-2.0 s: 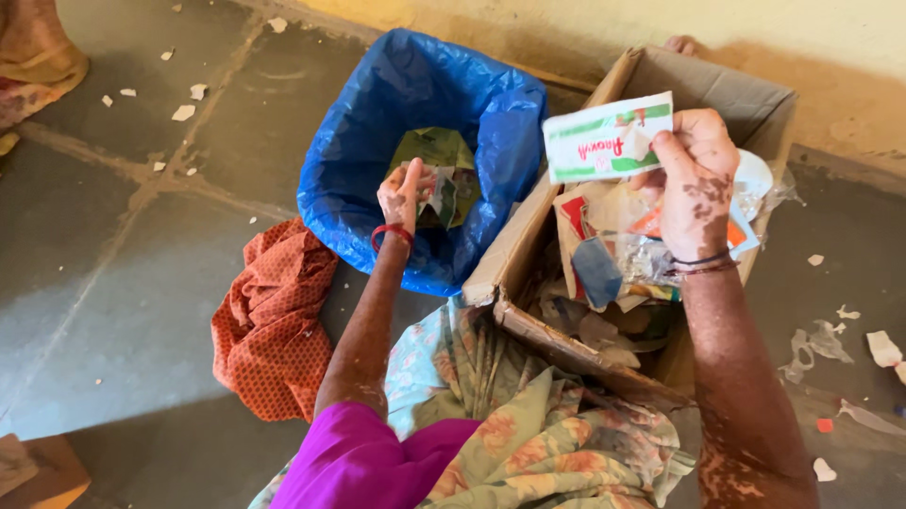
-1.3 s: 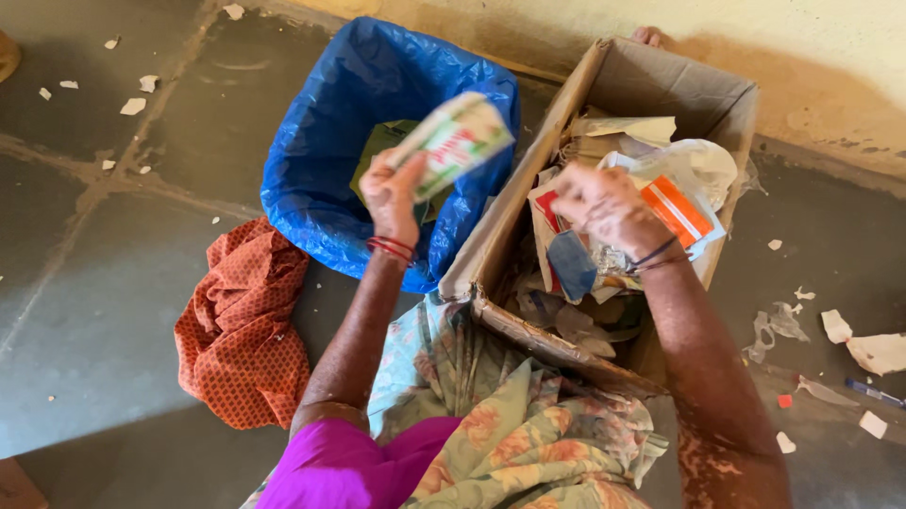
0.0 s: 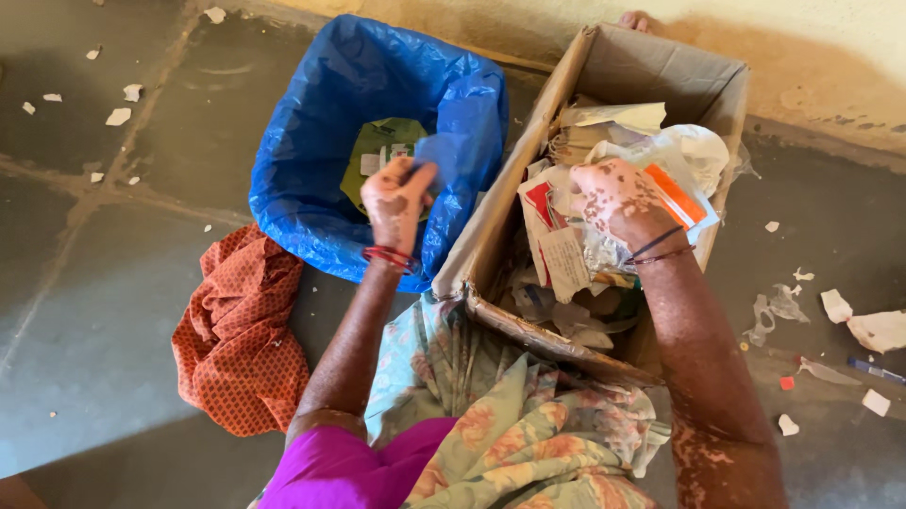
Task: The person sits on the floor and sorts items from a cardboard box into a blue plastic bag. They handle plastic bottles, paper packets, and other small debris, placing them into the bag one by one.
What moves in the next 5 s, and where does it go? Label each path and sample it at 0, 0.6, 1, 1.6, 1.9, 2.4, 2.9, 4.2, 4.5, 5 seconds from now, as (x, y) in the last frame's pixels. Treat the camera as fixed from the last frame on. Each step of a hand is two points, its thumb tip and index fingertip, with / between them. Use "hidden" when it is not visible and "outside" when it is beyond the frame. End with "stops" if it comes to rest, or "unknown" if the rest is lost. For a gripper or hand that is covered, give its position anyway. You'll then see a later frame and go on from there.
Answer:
small blue plastic piece: (444, 156) (398, 200) stops
small clear plastic scrap: hidden (572, 186) (552, 170) (463, 137) (337, 129) hidden hidden hidden hidden hidden
crumpled clear plastic scrap: hidden hidden hidden hidden hidden hidden (552, 188) (346, 113) (340, 179) (340, 179)
left hand: (433, 170)/(427, 162) (556, 203)/(542, 164) (553, 195)/(557, 172) (442, 142)/(449, 146) (394, 136)/(379, 133) (555, 191)/(553, 171) (540, 190)/(546, 172) (402, 107)/(405, 109) (567, 170)/(550, 143) (537, 156)/(529, 153)
right hand: (565, 199)/(572, 186) (590, 203)/(594, 189) (566, 183)/(563, 177) (572, 176)/(574, 169) (588, 215)/(586, 207) (590, 230)/(586, 219) (564, 197)/(563, 200) (578, 195)/(568, 174) (579, 161)/(576, 160) (581, 133)/(583, 130)

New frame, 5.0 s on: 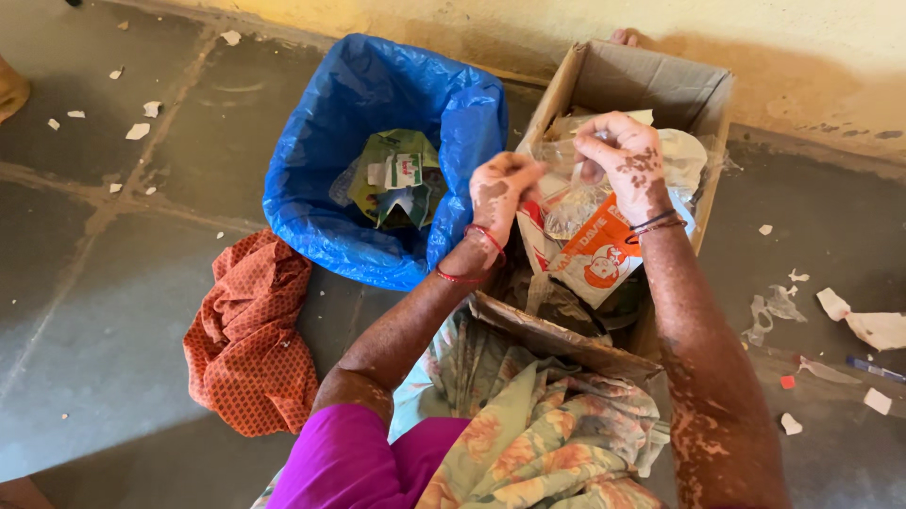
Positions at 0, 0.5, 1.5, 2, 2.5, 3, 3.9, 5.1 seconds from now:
clear plastic bag: (562, 163) (400, 94) hidden hidden hidden hidden hidden hidden
clear pouch with pale blue strip: hidden hidden (588, 148) (401, 141) (403, 158) (403, 158) hidden hidden
orange and white packet: (603, 249) (603, 249) (603, 249) (603, 249) (553, 240) (523, 176) (386, 170) (386, 170)
silver and teal foil wrapper: (571, 215) (571, 215) (571, 215) (571, 215) (571, 215) (571, 215) (584, 169) hidden
red and white Ruchi Gold pouch: (535, 223) (535, 223) (535, 223) (535, 223) (535, 223) (535, 223) (535, 223) (561, 257)
left hand: (537, 161)/(530, 159) (407, 121)/(392, 128) (474, 134)/(478, 134) (370, 158)/(358, 160) (461, 162)/(470, 153) (496, 172)/(499, 173) (519, 176)/(529, 171) (432, 164)/(443, 136)
right hand: (579, 139)/(581, 136) (581, 200)/(573, 193) (635, 114)/(639, 112) (570, 250)/(559, 211) (574, 202)/(567, 189) (585, 149)/(581, 145) (609, 134)/(607, 131) (544, 219)/(553, 214)

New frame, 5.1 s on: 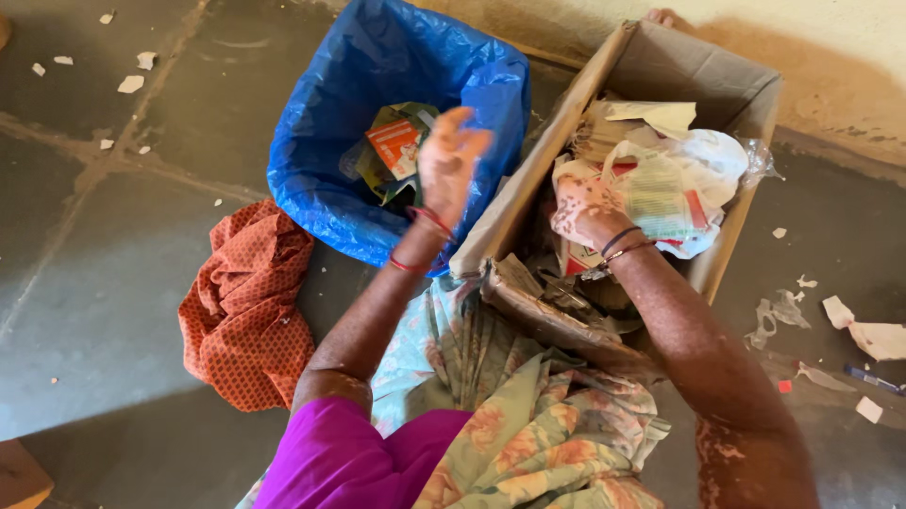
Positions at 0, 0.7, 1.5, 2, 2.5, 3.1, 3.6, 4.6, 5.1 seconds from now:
red and white Ruchi Gold pouch: (579, 252) (632, 158) (410, 134) (437, 161) stops
cardboard box: (623, 201) (623, 201) (623, 201) (634, 214) (610, 168) (639, 176) stops
white plastic bag: (697, 167) (697, 167) (697, 167) (697, 167) (697, 167) (697, 167) (697, 129) (656, 102) (578, 81)
red and silver wrapper: (677, 215) (677, 215) (677, 215) (677, 215) (677, 215) (677, 215) (677, 215) (633, 172) (624, 173)
left hand: (449, 144)/(460, 114) (550, 148)/(564, 140) (421, 149)/(420, 136) (545, 174)/(536, 173) (515, 161)/(510, 163) (567, 148)/(557, 107) (589, 173)/(581, 143) (558, 133)/(564, 124) (467, 137)/(481, 95)
right hand: (560, 209)/(569, 205) (736, 128)/(716, 78) (617, 212)/(608, 204) (686, 211)/(743, 195) (690, 205)/(712, 193) (670, 180)/(693, 159) (643, 177)/(643, 175) (631, 122)/(652, 107) (627, 145)/(634, 119)

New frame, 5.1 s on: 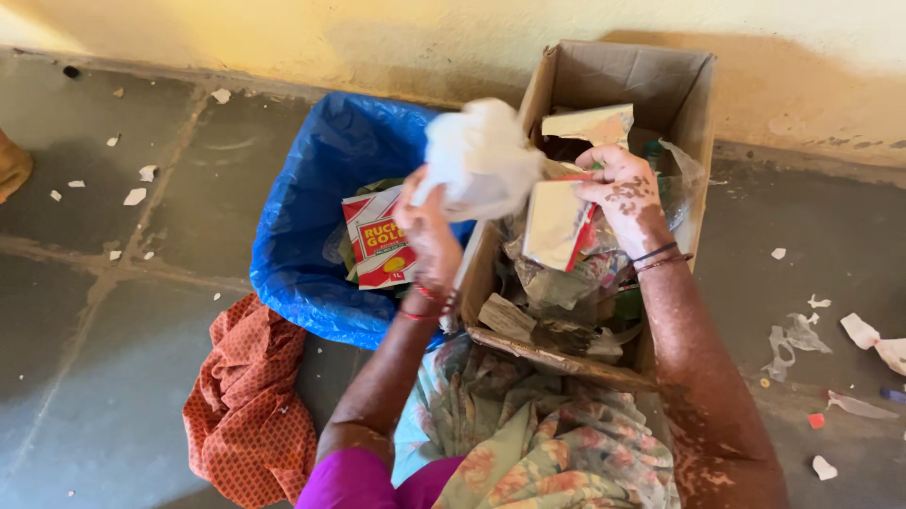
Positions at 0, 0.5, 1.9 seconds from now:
white plastic bag: (478, 158) (364, 207) (382, 223)
red and silver wrapper: (561, 222) (546, 196) (514, 183)
left hand: (417, 210)/(431, 168) (410, 219)/(374, 193) (491, 194)/(494, 189)
right hand: (576, 189)/(577, 165) (572, 200)/(566, 168) (622, 164)/(620, 149)

